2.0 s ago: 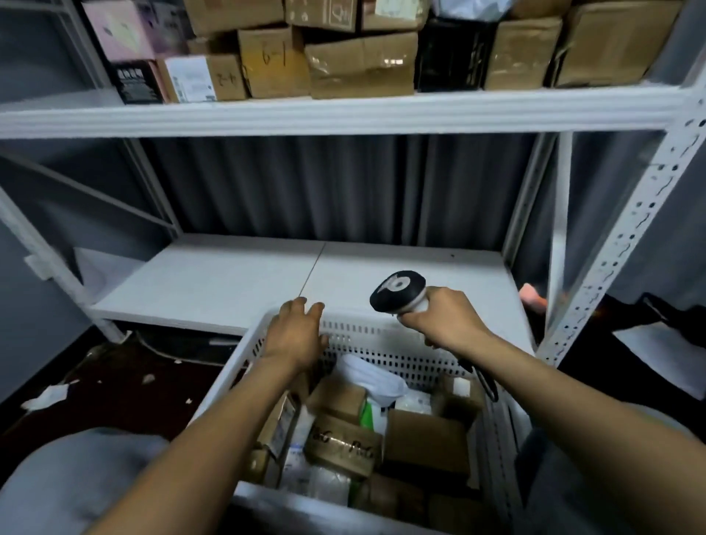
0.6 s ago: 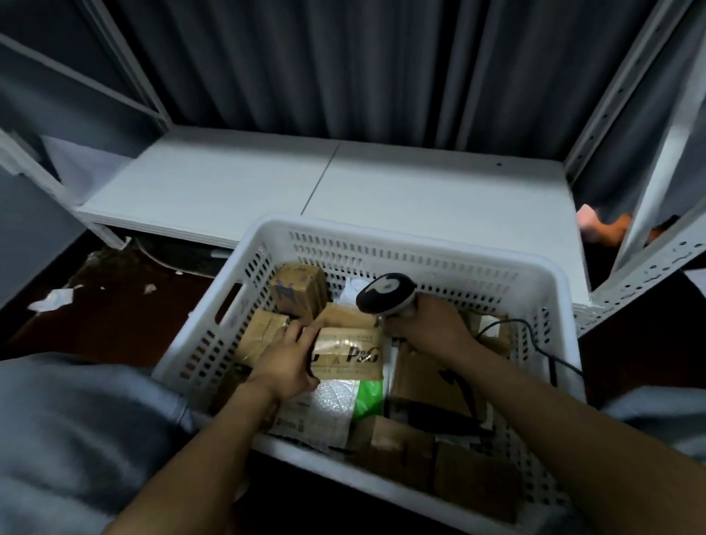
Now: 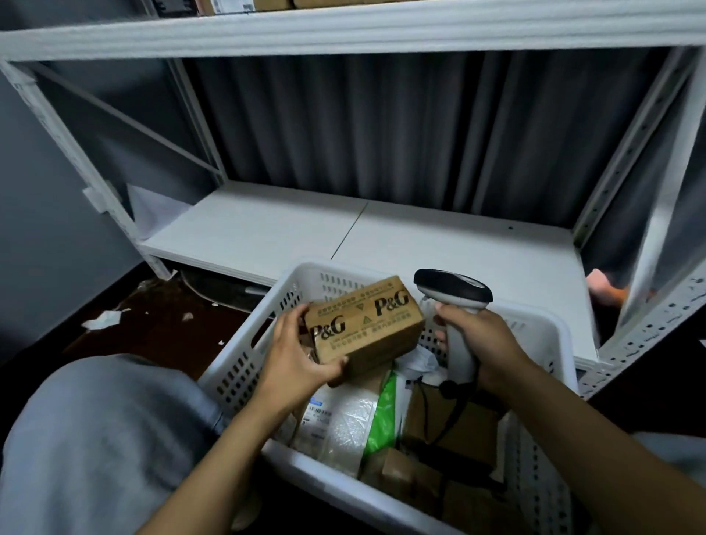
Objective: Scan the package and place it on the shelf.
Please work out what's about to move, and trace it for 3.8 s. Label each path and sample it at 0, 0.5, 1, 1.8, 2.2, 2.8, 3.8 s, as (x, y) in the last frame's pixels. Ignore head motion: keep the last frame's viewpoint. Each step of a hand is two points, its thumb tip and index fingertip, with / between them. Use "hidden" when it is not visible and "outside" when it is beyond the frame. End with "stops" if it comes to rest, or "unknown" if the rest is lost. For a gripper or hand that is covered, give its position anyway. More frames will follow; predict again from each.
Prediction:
black and grey barcode scanner: (455, 296) (468, 297) (460, 307) (407, 319) (417, 322) (423, 319) outside
P&G cardboard box: (364, 325) (380, 334) (386, 324) (332, 311) (326, 321) (335, 322) hidden
left hand: (345, 358)/(311, 299) (360, 324)/(327, 298) (352, 353)/(337, 308) (312, 323)/(293, 297) (303, 332)/(285, 301) (310, 332)/(293, 305) (484, 127)/(426, 24)
right hand: (433, 306)/(432, 305) (443, 304)/(439, 314) (433, 311)/(429, 314) (401, 342)/(409, 339) (425, 340)/(431, 336) (432, 338)/(438, 334) outside

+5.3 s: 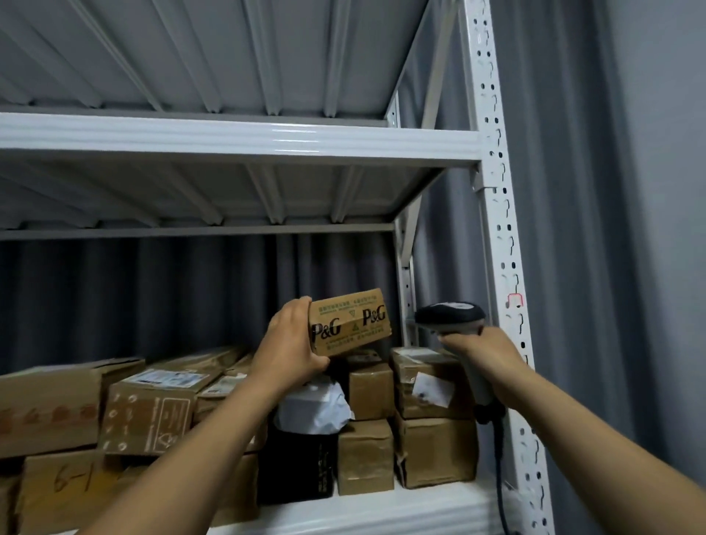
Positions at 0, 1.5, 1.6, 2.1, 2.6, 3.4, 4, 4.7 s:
black and grey barcode scanner: (452, 321) (434, 341) (435, 341) (436, 336) (429, 379) outside outside outside
P&G cardboard box: (349, 322) (365, 338) (365, 338) (366, 338) (361, 346) stops
left hand: (330, 356)/(313, 297) (368, 351)/(350, 316) (366, 352)/(349, 315) (362, 352)/(346, 301) (333, 404)/(312, 359) outside outside outside
right hand: (439, 338)/(445, 338) (424, 359)/(427, 357) (427, 359)/(428, 355) (430, 356)/(432, 355) (421, 408)/(428, 416) outside outside outside

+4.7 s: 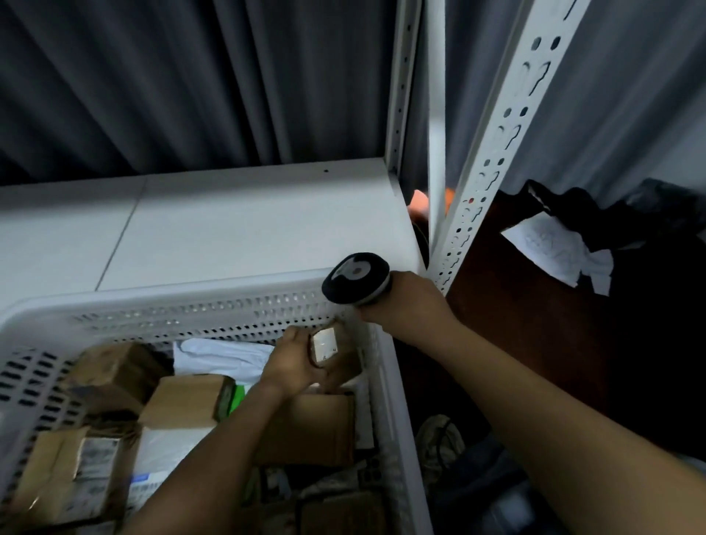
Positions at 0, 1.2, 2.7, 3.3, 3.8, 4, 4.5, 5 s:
black and grey barcode scanner: (357, 281) (297, 253) (250, 279) (237, 262) hidden hidden hidden hidden
small cardboard box with white end sticker: (334, 352) (218, 333) (145, 352) (128, 337) hidden hidden hidden hidden
left hand: (338, 369)/(319, 334) (167, 355)/(155, 329) (146, 388)/(61, 348) (115, 364)/(30, 320) unknown
right hand: (362, 302)/(376, 306) (272, 279)/(276, 288) (251, 314)/(262, 331) (231, 300)/(230, 298) outside unknown

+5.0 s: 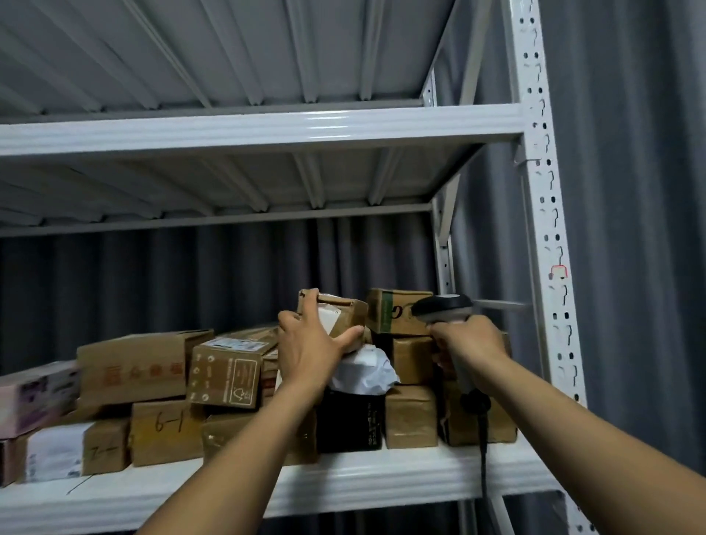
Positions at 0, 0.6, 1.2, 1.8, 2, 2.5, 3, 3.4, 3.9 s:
black and grey barcode scanner: (443, 311) (429, 324) (433, 477) outside outside outside outside outside outside
small cardboard box with white end sticker: (334, 317) (357, 331) (353, 321) stops
left hand: (361, 324)/(314, 289) (360, 340)/(343, 310) (324, 491)/(310, 436) outside outside outside outside outside outside
right hand: (424, 323)/(431, 335) (416, 341)/(424, 349) (428, 514)/(436, 525) outside outside outside outside outside outside

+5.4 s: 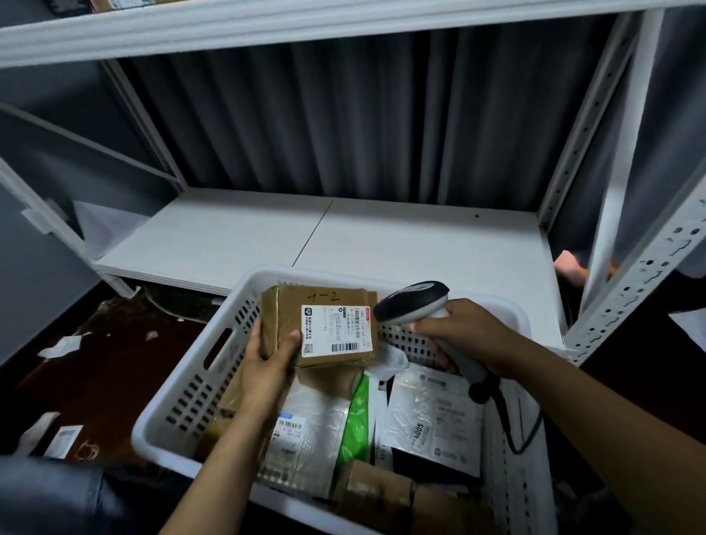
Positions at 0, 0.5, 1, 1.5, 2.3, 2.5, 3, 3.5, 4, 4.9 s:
black and grey barcode scanner: (414, 306) (427, 296) (423, 288) (471, 210) hidden hidden outside outside outside outside
flat cardboard box marked 4-2: (320, 324) (300, 308) (316, 300) (337, 215) hidden hidden outside outside outside outside
left hand: (300, 335)/(270, 312) (287, 319)/(245, 310) (288, 319)/(259, 302) (284, 222)/(280, 217) outside unknown
right hand: (416, 330)/(431, 346) (427, 318)/(442, 339) (422, 310)/(433, 332) (436, 240)/(442, 220) unknown

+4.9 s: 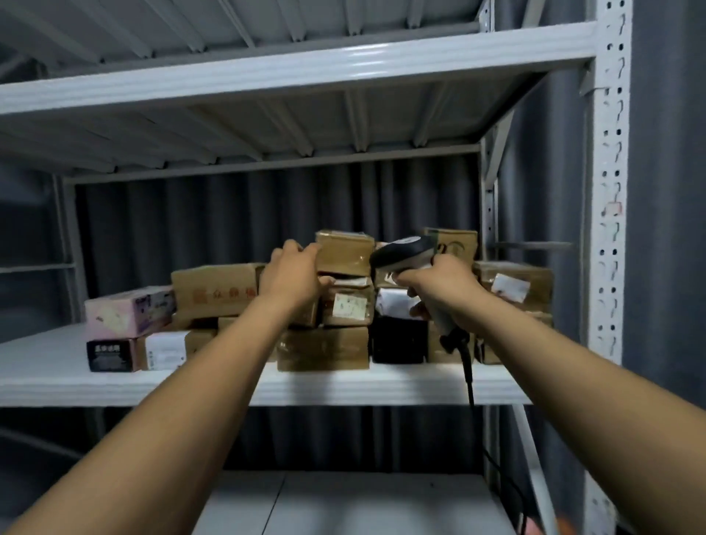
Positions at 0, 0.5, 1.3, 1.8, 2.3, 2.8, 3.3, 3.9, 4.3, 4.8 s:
black and grey barcode scanner: (405, 256) (416, 499) outside outside outside outside outside outside outside outside
left hand: (333, 276)/(317, 246) (324, 510)/(308, 465) outside outside outside outside outside outside outside outside
right hand: (397, 277)/(401, 279) (424, 534)/outside outside outside outside outside outside outside outside outside

